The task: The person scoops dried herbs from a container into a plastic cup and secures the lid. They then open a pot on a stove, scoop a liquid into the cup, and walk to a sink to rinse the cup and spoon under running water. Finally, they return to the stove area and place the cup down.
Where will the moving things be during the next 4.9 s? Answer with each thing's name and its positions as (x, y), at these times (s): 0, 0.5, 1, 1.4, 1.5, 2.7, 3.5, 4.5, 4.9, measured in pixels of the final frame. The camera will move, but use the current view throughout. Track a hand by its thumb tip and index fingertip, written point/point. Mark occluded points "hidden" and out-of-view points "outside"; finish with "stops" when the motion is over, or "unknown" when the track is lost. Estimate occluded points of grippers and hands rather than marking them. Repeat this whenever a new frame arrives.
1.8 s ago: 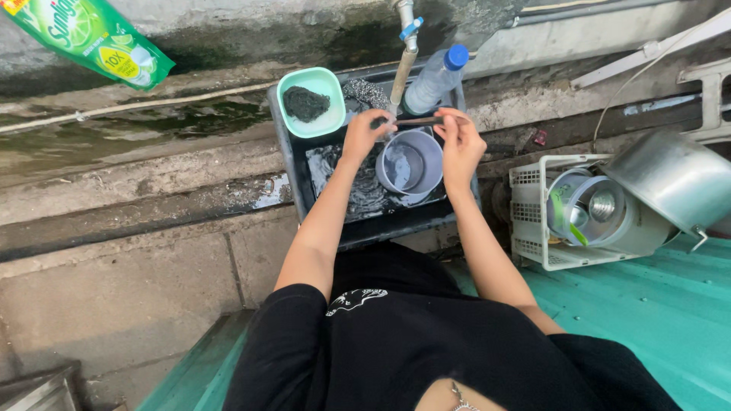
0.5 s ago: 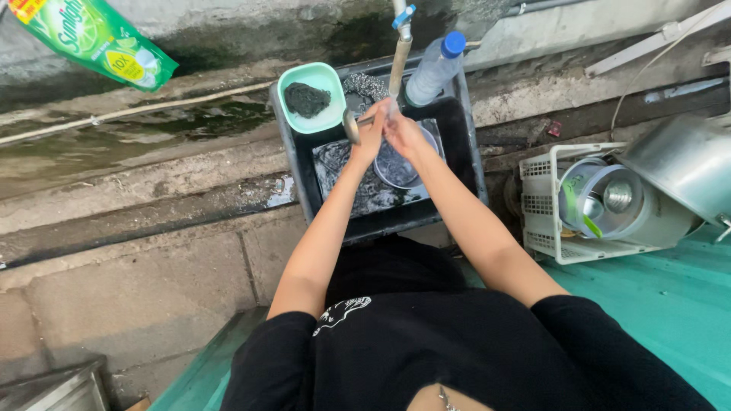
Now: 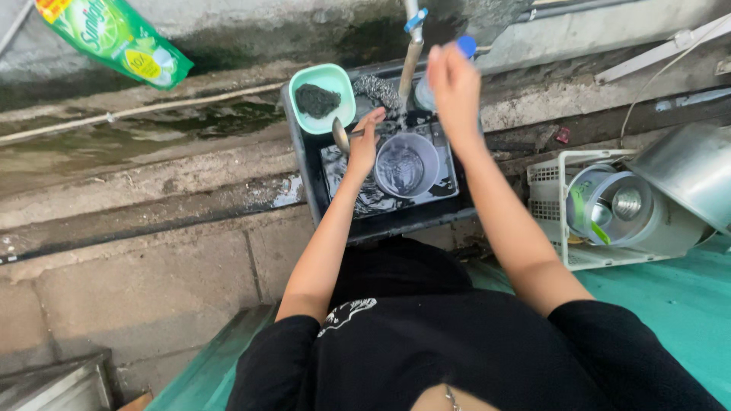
metal ladle spoon: (356, 134) (336, 155) (312, 180) (309, 184) (307, 183) (302, 194) (295, 187) (296, 185) (263, 181)
small translucent plastic tub: (407, 164) (407, 164) (408, 162) (403, 150) (388, 158) (411, 158) (393, 166) (373, 189) (373, 190)
blue tap valve handle: (416, 19) (420, 34) (418, 26) stops
left hand: (371, 118)/(381, 109) (342, 138)/(351, 124) (320, 161)/(329, 147) (320, 165)/(329, 151) (318, 165)/(326, 151) (314, 176)/(324, 163) (308, 173)/(321, 161) (301, 176)/(319, 171) (274, 174)/(293, 167)
right hand: (427, 59)/(427, 74) (415, 47)/(414, 38) (395, 187)/(391, 182) (389, 173)/(381, 166) (391, 170)/(382, 165) (437, 163)/(434, 158) (399, 187)/(395, 180) (413, 191)/(408, 191) (422, 188)/(408, 181)

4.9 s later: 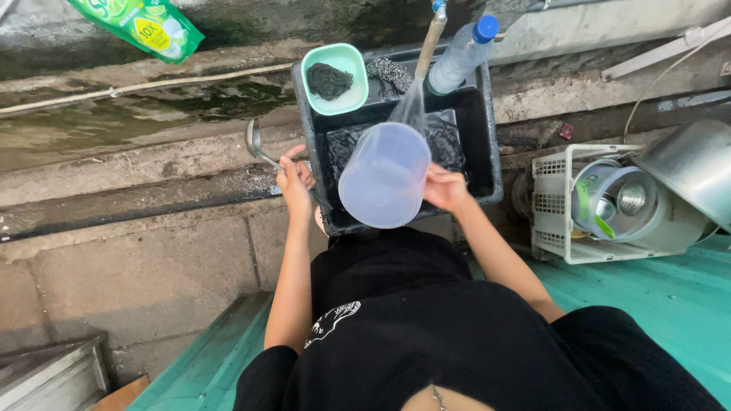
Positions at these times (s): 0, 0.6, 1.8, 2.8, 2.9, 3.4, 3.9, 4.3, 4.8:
metal ladle spoon: (273, 162) (343, 119) (377, 108) (373, 107) (373, 107) (372, 103) (375, 100) stops
small translucent plastic tub: (385, 175) (413, 124) (416, 108) (415, 108) (415, 108) (415, 105) stops
blue tap valve handle: (439, 5) (439, 5) hidden hidden outside (442, 5) (440, 6) (440, 6) outside
left hand: (284, 156)/(304, 149) (370, 126)/(368, 122) (385, 119)/(379, 94) (383, 116)/(377, 93) (382, 116)/(377, 93) (383, 113)/(380, 93) stops
right hand: (433, 175)/(419, 167) (426, 164)/(422, 160) (430, 12)/(441, 29) (440, 4)/(430, 5) (442, 8)/outside (444, 17)/outside (441, 18)/outside (437, 14)/outside (449, 95)/(467, 75)

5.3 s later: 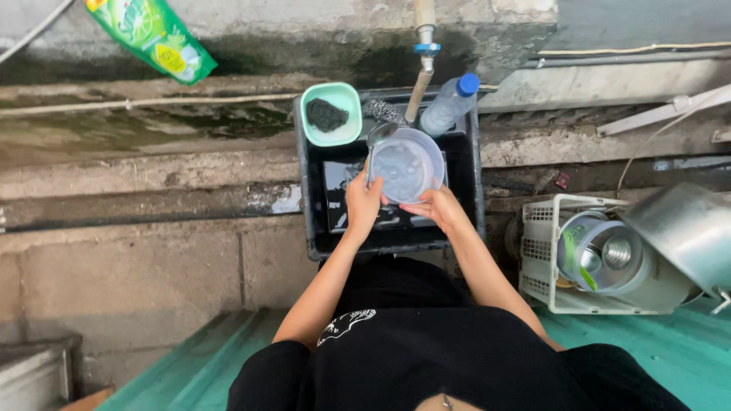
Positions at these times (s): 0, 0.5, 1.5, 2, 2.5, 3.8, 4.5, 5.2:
metal ladle spoon: (369, 163) (325, 227) outside outside outside outside outside outside
small translucent plastic tub: (407, 166) (353, 202) outside outside outside outside outside outside
left hand: (381, 179)/(374, 153) (331, 224)/(288, 197) outside outside outside outside outside outside
right hand: (424, 197)/(417, 180) (384, 220)/(376, 191) (30, 255)/(36, 251) outside outside outside outside outside

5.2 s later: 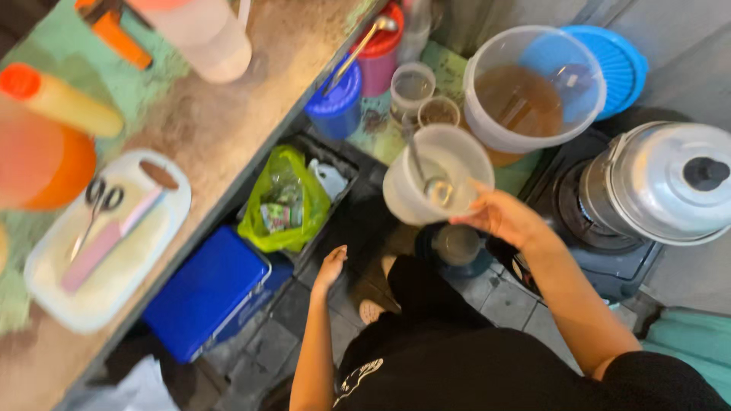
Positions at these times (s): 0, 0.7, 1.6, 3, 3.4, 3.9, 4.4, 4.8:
metal ladle spoon: (419, 166) outside (450, 33) (465, 24) stops
small translucent plastic tub: (439, 175) outside (457, 46) (469, 37) stops
aluminium pot lid with black knob: (689, 179) (689, 179) (689, 179) (689, 179) (689, 179) (687, 168) outside outside
left hand: (347, 243)/(350, 239) (353, 138)/(357, 137) (394, 103)/(394, 105) (432, 177)/(435, 180) (503, 195)/(507, 190) (524, 203)/(533, 199) (484, 192)/(493, 188) (481, 180)/(491, 177)
right hand: (478, 190)/(463, 188) (462, 35)/(466, 30) (459, 65)/(464, 67) (538, 279)/(559, 287) (544, 281)/(542, 297) (717, 166)/outside outside (729, 239)/outside

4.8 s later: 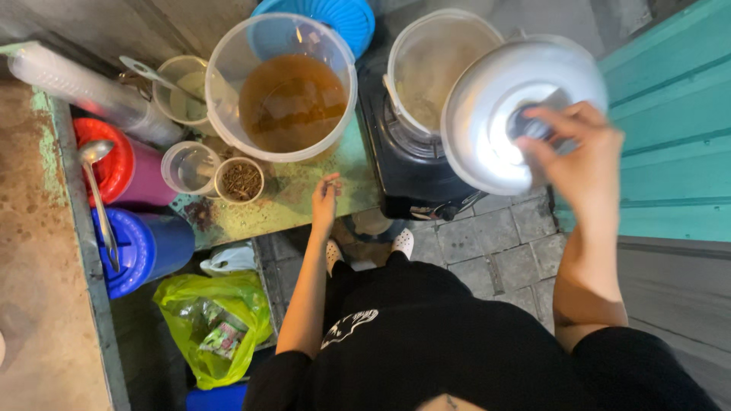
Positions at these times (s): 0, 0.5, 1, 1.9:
aluminium pot lid with black knob: (524, 116) (372, 193) (374, 166) (371, 165)
left hand: (332, 186)/(336, 176) (299, 209)/(304, 203) (310, 216)/(313, 214) (320, 209)/(322, 202)
right hand: (517, 146)/(527, 115) (357, 213)/(349, 197) (357, 180)/(349, 172) (350, 191)/(335, 171)

